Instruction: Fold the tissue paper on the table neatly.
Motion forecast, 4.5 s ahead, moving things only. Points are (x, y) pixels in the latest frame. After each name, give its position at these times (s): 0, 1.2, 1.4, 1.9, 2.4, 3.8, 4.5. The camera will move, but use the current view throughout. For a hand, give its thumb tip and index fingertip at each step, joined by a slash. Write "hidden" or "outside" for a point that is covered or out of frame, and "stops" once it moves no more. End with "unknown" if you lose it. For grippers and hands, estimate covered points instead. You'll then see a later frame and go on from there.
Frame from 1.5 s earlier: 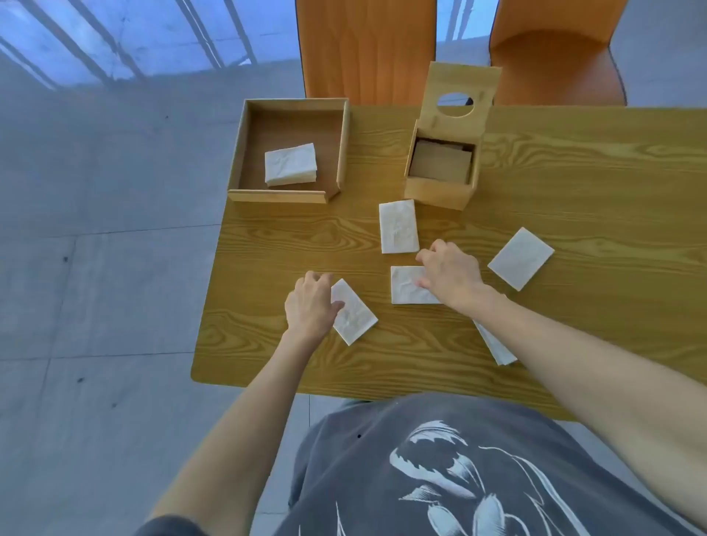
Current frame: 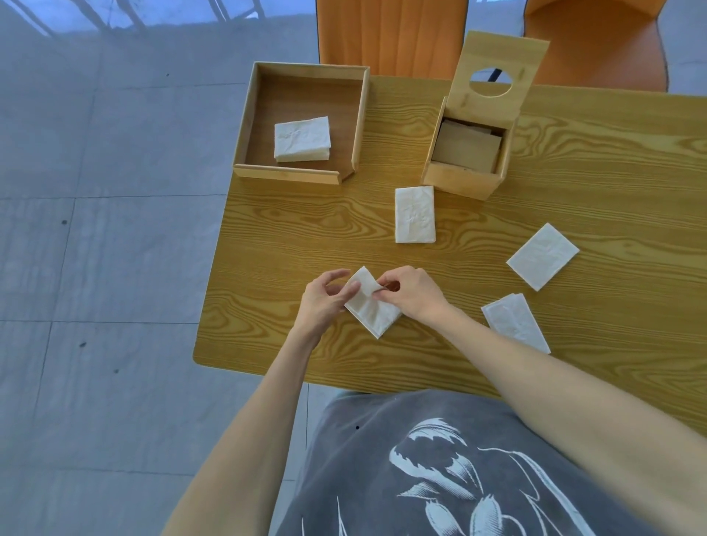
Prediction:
folded white tissue: (370, 306) (369, 285) (366, 286) (368, 286) (373, 283) (450, 304) (452, 297)
folded white tissue: (372, 301) (369, 282) (365, 284) hidden hidden hidden hidden
folded white tissue: (415, 214) (410, 224) (390, 250) (368, 282) (373, 281) (451, 304) hidden
folded white tissue: (516, 325) (516, 325) (516, 325) (516, 325) (516, 325) (547, 326) (492, 303)
left hand: (358, 281)/(351, 273) (342, 256)/(355, 260) (336, 249)/(359, 261) (346, 254)/(357, 266) (365, 273)/(362, 257) (433, 288)/(436, 277) (449, 285)/(437, 268)
right hand: (372, 294)/(373, 288) (416, 227)/(429, 220) (397, 256)/(404, 247) (372, 282)/(380, 274) (379, 284)/(396, 259) (526, 310)/(526, 306) (465, 289)/(472, 287)

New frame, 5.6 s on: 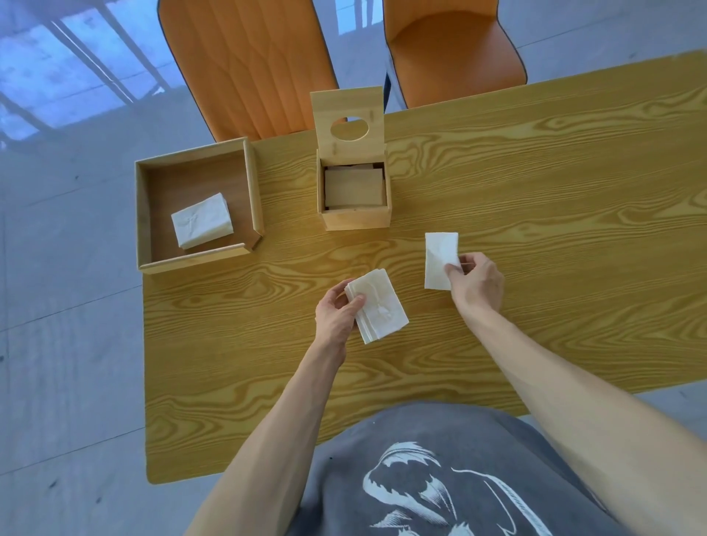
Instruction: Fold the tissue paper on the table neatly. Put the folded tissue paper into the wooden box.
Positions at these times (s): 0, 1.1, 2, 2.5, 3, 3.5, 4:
folded white tissue: (377, 306) (375, 309) (374, 308) (360, 231) (352, 182) stops
folded white tissue: (442, 261) (376, 306) hidden hidden hidden hidden hidden
left hand: (363, 299)/(355, 283) (368, 297)/(354, 275) (355, 325)/(359, 306) (339, 234)/(331, 217) (328, 172)/(323, 168) (322, 170)/(320, 173) (324, 173)/(315, 166)
right hand: (452, 263)/(458, 262) (383, 309)/(393, 297) (393, 316)/(391, 297) (378, 233)/(380, 213) (369, 177)/(373, 166) (366, 165)/(371, 167) (371, 170)/(374, 161)

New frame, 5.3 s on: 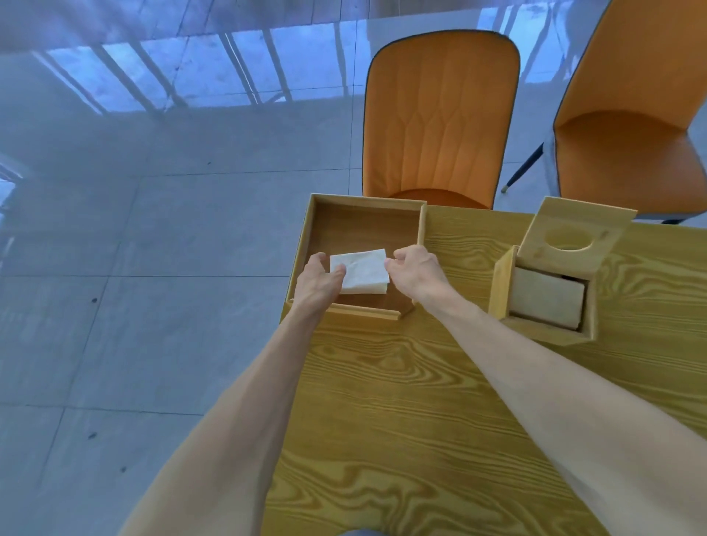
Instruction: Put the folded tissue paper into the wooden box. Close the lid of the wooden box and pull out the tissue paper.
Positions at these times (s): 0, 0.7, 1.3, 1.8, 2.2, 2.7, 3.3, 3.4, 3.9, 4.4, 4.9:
stack of white tissues: (359, 272) (355, 275) (362, 281) (363, 280) (376, 280) (493, 292) (579, 298) (577, 298) (564, 297) (563, 297) (570, 301)
wooden box lid with oval hole: (572, 236) (572, 236) (572, 236) (572, 236) (572, 236) (572, 236) (572, 236) (572, 236) (572, 236) (572, 238) (571, 260)
left hand: (345, 263)/(324, 254) (339, 273)/(319, 262) (345, 282)/(344, 270) (346, 287)/(351, 270) (357, 285)/(360, 276) (470, 287)/(459, 271) (555, 270)/(540, 264) (551, 271)/(534, 264) (533, 271)/(515, 264) (529, 276)/(527, 235) (517, 272)/(522, 250)
right hand: (391, 259)/(387, 263) (385, 276)/(378, 283) (383, 278)/(376, 262) (382, 282)/(378, 268) (400, 279)/(395, 269) (518, 293)/(517, 276) (597, 297)/(604, 277) (600, 291)/(601, 279) (579, 284)/(590, 269) (579, 289)/(609, 248) (611, 279)/(612, 259)

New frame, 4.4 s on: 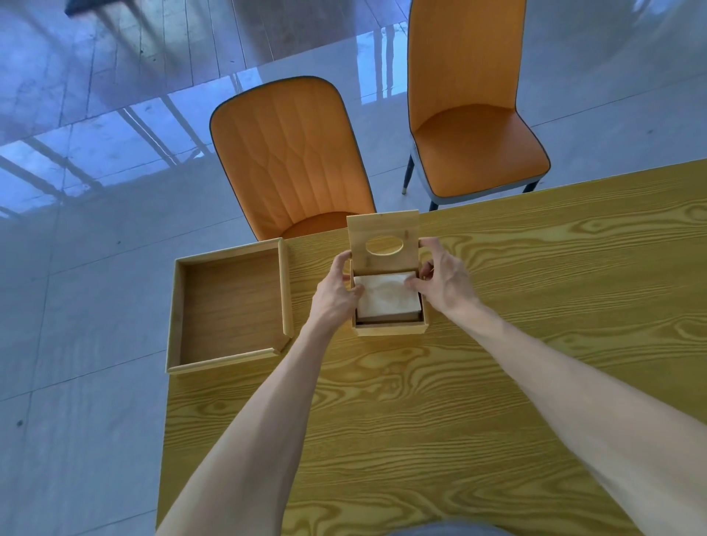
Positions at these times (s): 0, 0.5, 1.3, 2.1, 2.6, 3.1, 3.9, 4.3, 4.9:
wooden box lid with oval hole: (384, 243) (385, 263) (386, 280) (387, 297) (386, 298) stops
left hand: (363, 284)/(354, 249) (351, 285)/(352, 263) (359, 282)/(354, 286) (364, 311)/(347, 300) stops
right hand: (408, 283)/(420, 241) (420, 269)/(421, 251) (421, 271)/(422, 270) (422, 303)/(425, 291) (417, 301)/(424, 282) (370, 293)/(367, 294) (389, 290)/(391, 285) (381, 297)/(386, 287) (392, 289)/(391, 280)

